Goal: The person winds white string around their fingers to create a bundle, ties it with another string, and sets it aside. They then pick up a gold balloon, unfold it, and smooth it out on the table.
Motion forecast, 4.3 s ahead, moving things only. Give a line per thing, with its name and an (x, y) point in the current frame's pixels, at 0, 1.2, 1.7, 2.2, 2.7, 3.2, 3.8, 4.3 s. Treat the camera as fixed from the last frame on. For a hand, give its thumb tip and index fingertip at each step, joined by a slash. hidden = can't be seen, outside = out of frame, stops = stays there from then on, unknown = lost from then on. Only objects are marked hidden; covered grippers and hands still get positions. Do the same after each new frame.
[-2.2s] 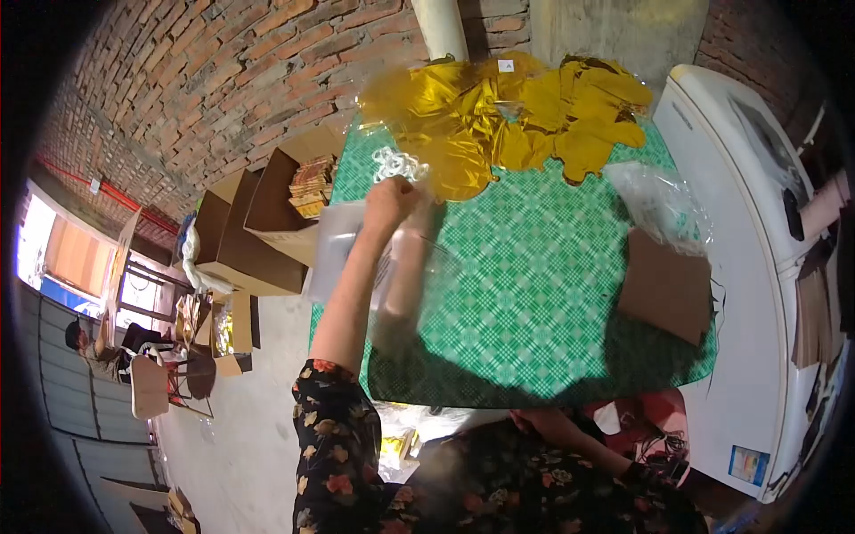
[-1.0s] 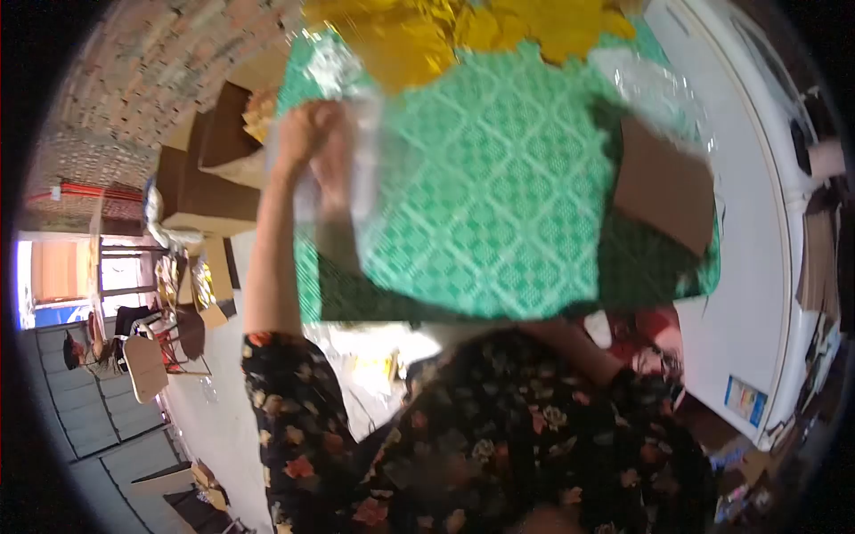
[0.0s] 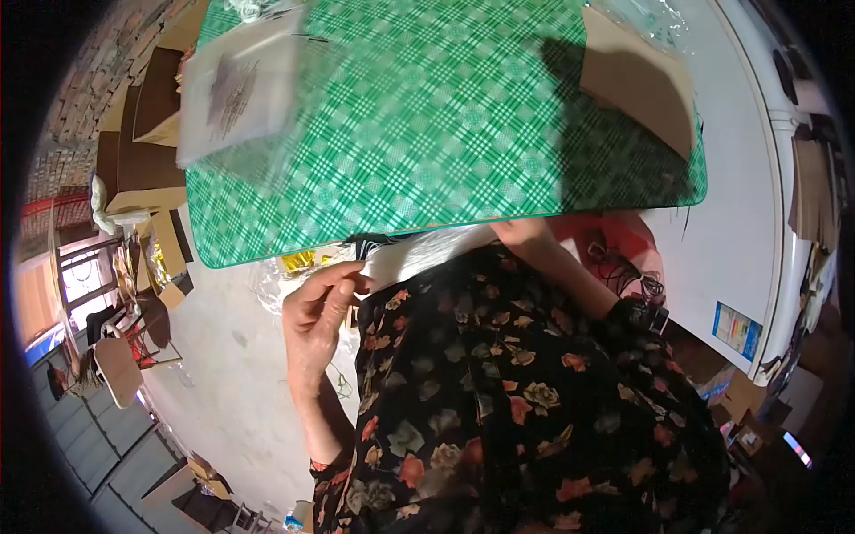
white string: hidden (456, 251) (455, 243) (451, 248) (459, 230) (490, 103) (427, 45) (497, 1)
large hank of white strings: (421, 252) (445, 272) stops
left hand: (351, 282)/(358, 265) (450, 259)/(449, 249) (447, 266)/(443, 250) (453, 262)/(451, 249) (462, 272)/(472, 239) (500, 133)/(519, 105) outside (487, 23)/outside
right hand: (494, 218)/(488, 206) (472, 247)/(469, 236) (474, 244)/(471, 234) (482, 240)/(478, 240) (477, 218)/(476, 205) (451, 158)/(425, 162) (524, 101)/(496, 126) (526, 50)/(493, 70)

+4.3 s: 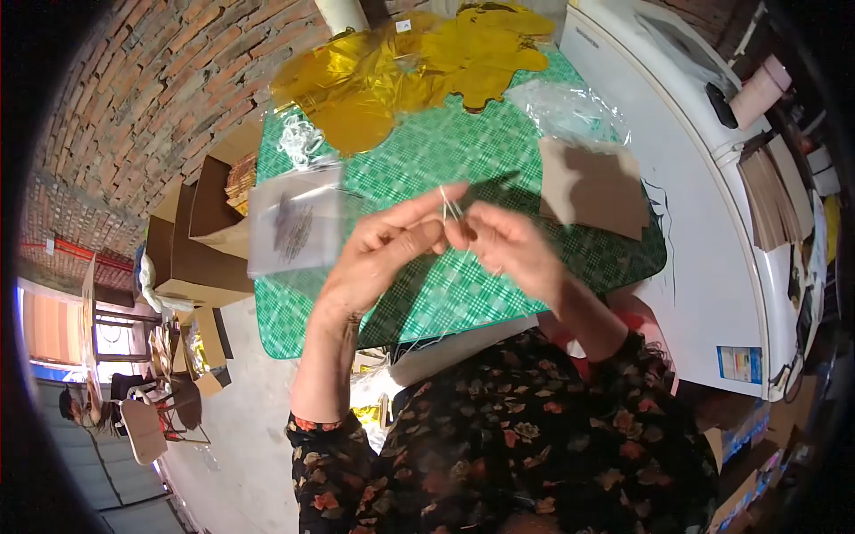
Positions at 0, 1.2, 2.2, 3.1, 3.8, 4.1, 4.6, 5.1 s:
white string: (449, 204) (428, 219) (438, 224) (447, 244) (446, 243) (448, 245) (451, 257) (456, 256)
left hand: (441, 226)/(459, 190) (424, 229)/(434, 197) (425, 237)/(434, 209) (444, 258)/(454, 235) (441, 254)/(455, 241) (444, 257)/(459, 243) (439, 250)/(450, 246) (443, 255)/(448, 247)
right hand: (467, 227)/(455, 239) (437, 286)/(435, 289) (434, 275)/(431, 277) (457, 269)/(453, 276) (470, 236)/(460, 238) (457, 257)/(447, 250) (470, 251)/(463, 254) (473, 247)/(466, 248)

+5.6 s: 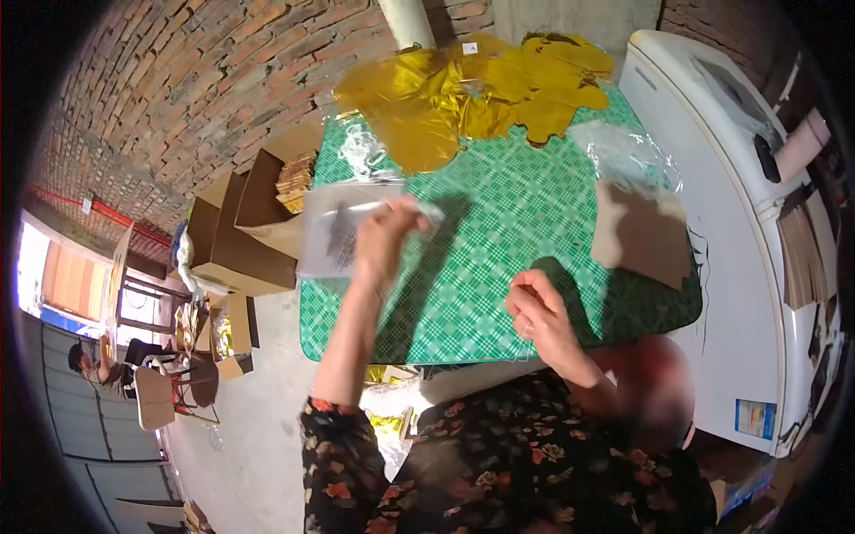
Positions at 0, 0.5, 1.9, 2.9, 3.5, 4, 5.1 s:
white string: (429, 214) (387, 147) stops
white string: hidden (510, 303) (531, 307) (519, 317) (521, 313) (525, 338) (520, 335)
left hand: (415, 215)/(419, 209) (500, 308)/(508, 311) (516, 309)/(522, 299) (512, 317)/(519, 308) (522, 314)/(526, 303) (519, 342)/(525, 335) (514, 334)/(529, 331)
right hand: (516, 292)/(514, 291) (509, 275)/(506, 270) (573, 299)/(558, 319) (529, 353)/(529, 357) (509, 368)/(511, 369) (547, 305)/(544, 313) (526, 340)/(524, 344)

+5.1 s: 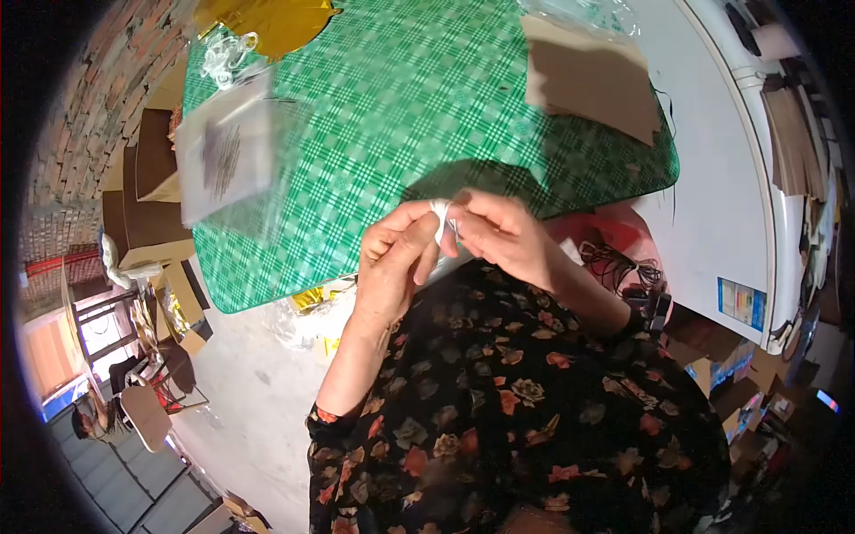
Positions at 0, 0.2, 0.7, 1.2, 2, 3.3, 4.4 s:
white string: (440, 218) (423, 203) (431, 217) (442, 281) hidden hidden hidden
white string: hidden hidden hidden hidden hidden (482, 261) (392, 189)
left hand: (429, 218)/(451, 210) (412, 209)/(437, 201) (422, 222)/(443, 212) (430, 274)/(433, 258) (285, 144)/(275, 115) (459, 254)/(458, 248) (389, 188)/(397, 161)
right hand: (450, 224)/(449, 230) (458, 249)/(456, 242) (458, 207)/(461, 204) (418, 262)/(461, 298) (521, 214)/(522, 208) (489, 176)/(441, 142) (401, 316)/(409, 314)

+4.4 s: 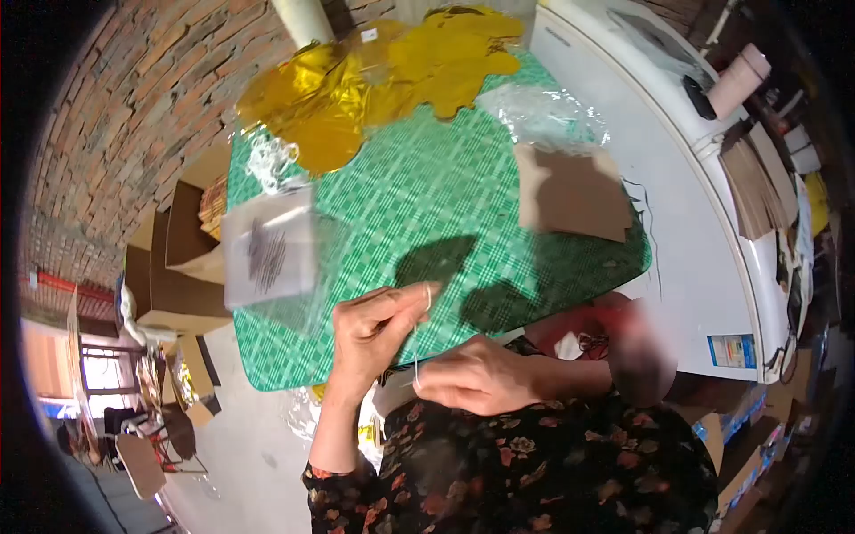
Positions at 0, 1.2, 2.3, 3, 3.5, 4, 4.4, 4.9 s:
white string: (426, 304) (421, 320) (427, 334) (430, 337) (433, 335) (435, 328) (395, 307) hidden
left hand: (424, 304)/(430, 285) (420, 321)/(424, 307) (426, 334)/(433, 321) (429, 338)/(436, 326) (425, 336)/(446, 329) (418, 331)/(413, 325) (384, 299)/(386, 289) (259, 204)/(245, 188)
right hand: (431, 392)/(437, 391) (440, 359)/(443, 365) (434, 328)/(433, 334) (436, 334)/(445, 338) (447, 327)/(431, 327) (454, 317)/(446, 328) (441, 345)/(436, 328) outside

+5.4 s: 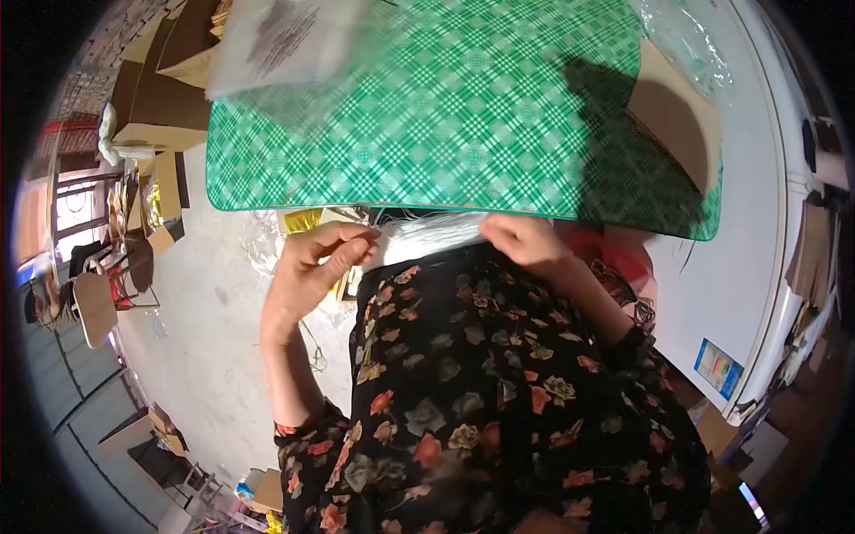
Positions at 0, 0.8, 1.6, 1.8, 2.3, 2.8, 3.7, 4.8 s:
white string: hidden hidden hidden (443, 257) (484, 126) (539, 129) (599, 172) (551, 164)
large hank of white strings: (427, 238) (403, 243) (417, 236) (419, 247) stops
left hand: (361, 243)/(370, 235) (332, 268)/(335, 290) (374, 232)/(374, 228) (437, 271)/(436, 265) (439, 21)/outside (594, 110)/(614, 66) (580, 205)/(611, 166) (546, 175)/(558, 161)
right hand: (487, 231)/(486, 225) (460, 208)/(451, 198) (447, 218)/(440, 203) (457, 262)/(457, 255) (525, 218)/(489, 222) (531, 302)/(518, 293) (648, 150)/(627, 143) (579, 128)/(572, 134)

